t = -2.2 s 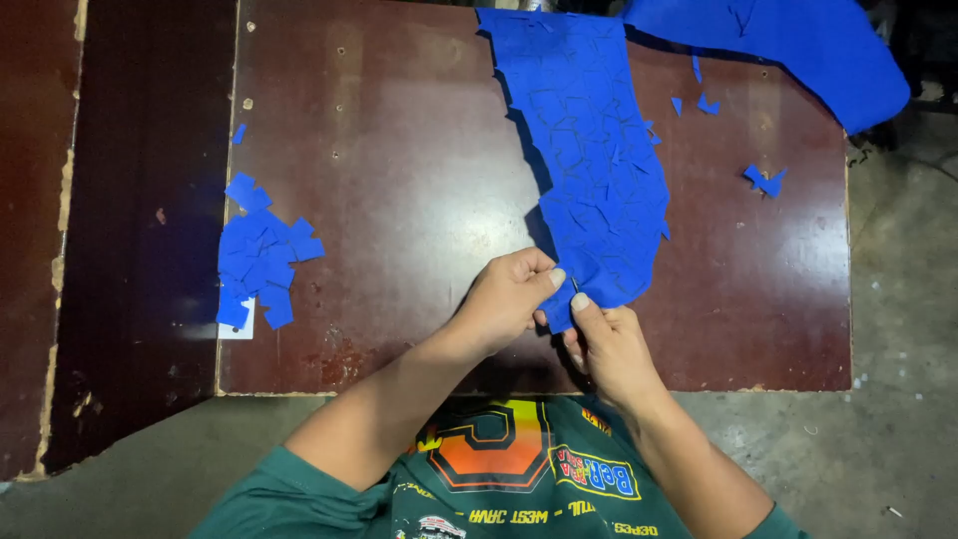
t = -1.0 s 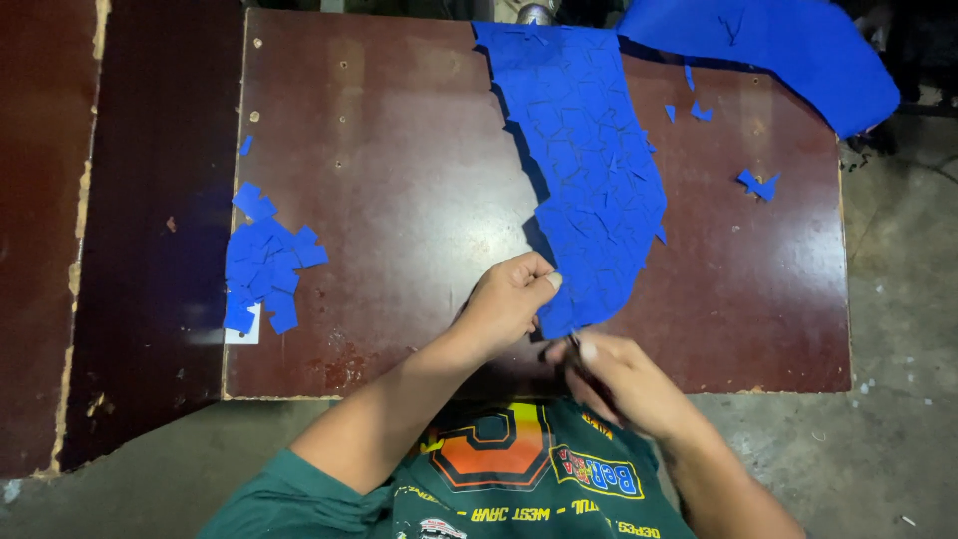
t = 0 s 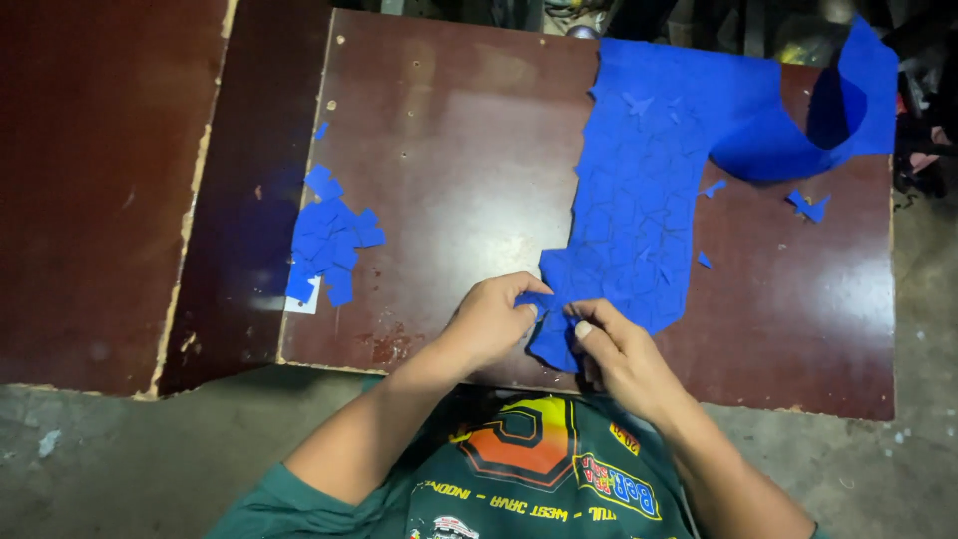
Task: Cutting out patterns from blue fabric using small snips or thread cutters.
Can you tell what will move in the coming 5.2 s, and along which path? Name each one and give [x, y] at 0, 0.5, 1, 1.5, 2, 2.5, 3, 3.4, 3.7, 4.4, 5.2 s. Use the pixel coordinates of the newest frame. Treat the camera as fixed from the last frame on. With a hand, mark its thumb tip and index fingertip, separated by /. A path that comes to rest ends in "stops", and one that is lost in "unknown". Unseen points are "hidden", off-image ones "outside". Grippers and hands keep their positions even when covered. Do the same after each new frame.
large blue fabric sheet: [666, 127] [660, 120] [657, 119] [655, 119] [654, 117] [649, 116] [643, 117] [647, 120] [636, 155] [624, 195] [608, 172]
small red and black thread snips: [578, 332] [543, 321] [537, 320] [536, 323] [533, 315] [532, 315] [528, 313] [536, 333] [659, 194] [680, 217] [676, 209]
left hand: [530, 308]/[546, 293] [516, 304]/[529, 297] [505, 297]/[513, 296] [503, 296]/[510, 302] [510, 300]/[513, 307] [511, 308]/[512, 315] [509, 316]/[511, 316] [565, 223]/[559, 223] [593, 282]/[585, 283] [627, 240]/[629, 235] [612, 247]/[626, 198]
right hand: [583, 326]/[567, 314] [541, 321]/[543, 356] [538, 320]/[538, 347] [536, 322]/[537, 353] [532, 314]/[531, 343] [532, 314]/[531, 341] [527, 311]/[529, 341] [542, 339]/[540, 357] [666, 195]/[647, 190] [688, 216]/[664, 208] [642, 218]/[654, 193]

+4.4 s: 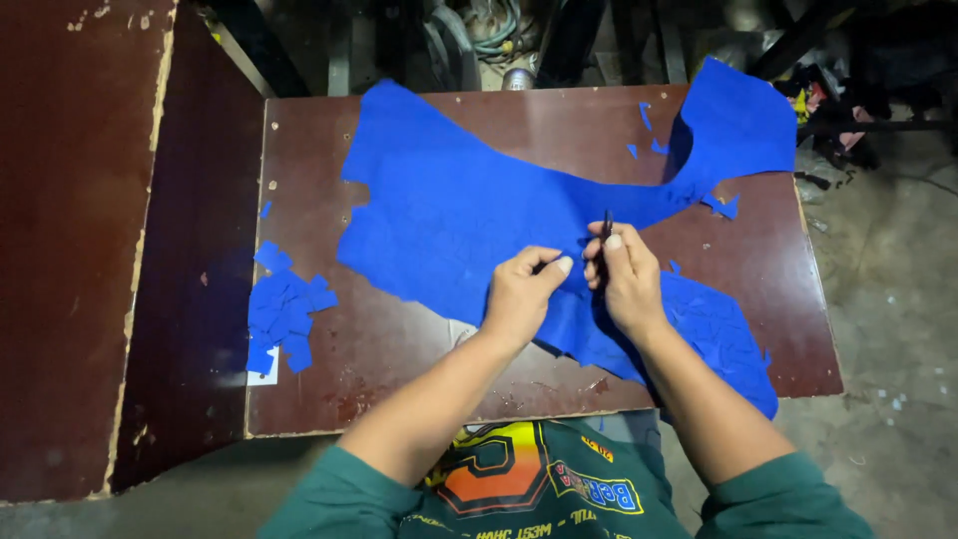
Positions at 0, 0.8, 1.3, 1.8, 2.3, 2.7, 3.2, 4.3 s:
large blue fabric sheet: [554, 225] [535, 206] [524, 205] [520, 206] [525, 211] [523, 209] [522, 210] [529, 216]
small red and black thread snips: [606, 237] [602, 230] [575, 267] [568, 278] [568, 279] [564, 273] [565, 270] [592, 255]
left hand: [565, 265]/[567, 260] [551, 274]/[556, 227] [542, 246]/[537, 245] [538, 244]/[536, 253] [543, 252]/[541, 263] [544, 252]/[543, 263] [545, 251]/[544, 263] [544, 285]/[559, 268]
right hand: [613, 235]/[592, 230] [574, 243]/[581, 219] [579, 266]/[562, 253] [574, 272]/[553, 268] [573, 272]/[551, 275] [569, 270]/[549, 275] [568, 269]/[551, 277] [571, 266]/[571, 256]

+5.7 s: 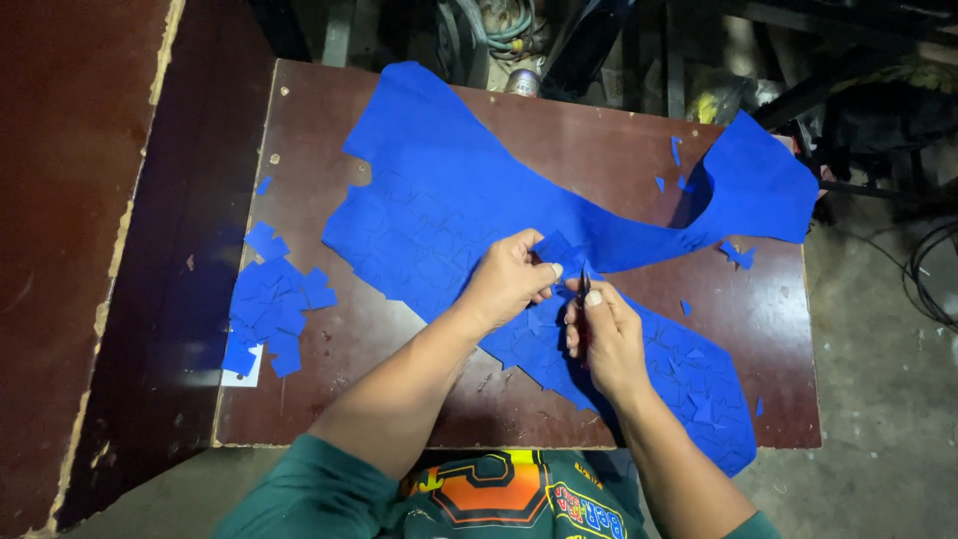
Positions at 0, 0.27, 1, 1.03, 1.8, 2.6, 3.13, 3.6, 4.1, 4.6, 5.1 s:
small red and black thread snips: [584, 296] [579, 300] [592, 309] [594, 309] [602, 296] [603, 296] [607, 302] [604, 296] [602, 292] [618, 287] [605, 310]
left hand: [556, 271]/[560, 263] [561, 267]/[557, 264] [576, 276]/[565, 280] [578, 279]/[567, 284] [591, 288]/[583, 299] [592, 291]/[580, 301] [588, 294]/[575, 303] [585, 295]/[576, 302] [592, 294]/[582, 303] [579, 312]/[575, 313] [572, 286]/[563, 290]
right hand: [591, 294]/[567, 285] [588, 298]/[565, 291] [602, 296]/[579, 291] [604, 295]/[580, 292] [608, 292]/[582, 302] [605, 291]/[580, 304] [620, 289]/[595, 291] [612, 292]/[589, 290] [605, 289]/[582, 292] [604, 290]/[596, 282] [617, 289]/[595, 286]

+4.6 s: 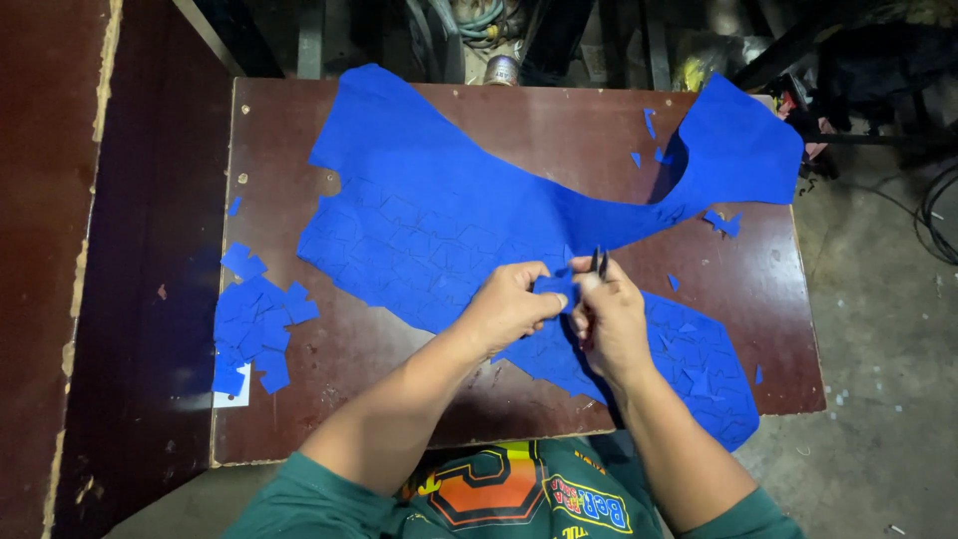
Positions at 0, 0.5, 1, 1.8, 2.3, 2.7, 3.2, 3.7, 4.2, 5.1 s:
small red and black thread snips: [597, 271] [586, 295] [560, 288] [560, 285] [561, 284] [563, 281] [576, 291] [597, 277] [564, 297] [553, 282]
left hand: [559, 301]/[554, 302] [550, 276]/[542, 280] [536, 256]/[533, 266] [542, 261]/[538, 273] [539, 264]/[539, 272] [543, 266]/[542, 274] [545, 267]/[545, 271] [548, 289]/[555, 272] [525, 261]/[530, 264] [534, 263]/[533, 273]
right hand: [582, 276]/[575, 268] [595, 274]/[574, 272] [564, 283]/[540, 282] [566, 280]/[545, 290] [567, 281]/[546, 291] [566, 279]/[546, 291] [585, 273]/[562, 280] [564, 290]/[571, 274] [567, 289]/[552, 279] [556, 282]/[540, 299]

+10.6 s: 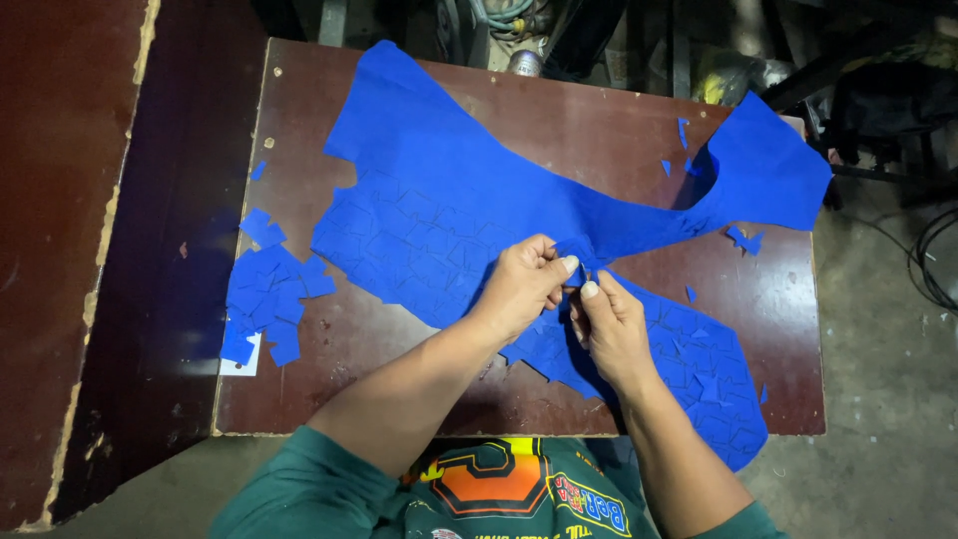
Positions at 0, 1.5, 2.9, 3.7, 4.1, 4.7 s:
small red and black thread snips: [585, 281] [592, 296] [582, 279] [618, 268] [607, 292] [581, 287]
left hand: [572, 259]/[566, 267] [549, 250]/[547, 235] [575, 266]/[570, 271] [565, 274]/[580, 258] [574, 281]/[574, 278] [562, 262]/[556, 260]
right hand: [587, 284]/[571, 297] [598, 283]/[571, 272] [588, 281]/[567, 286] [597, 277]/[595, 266] [614, 272]/[594, 261] [587, 282]/[561, 277]

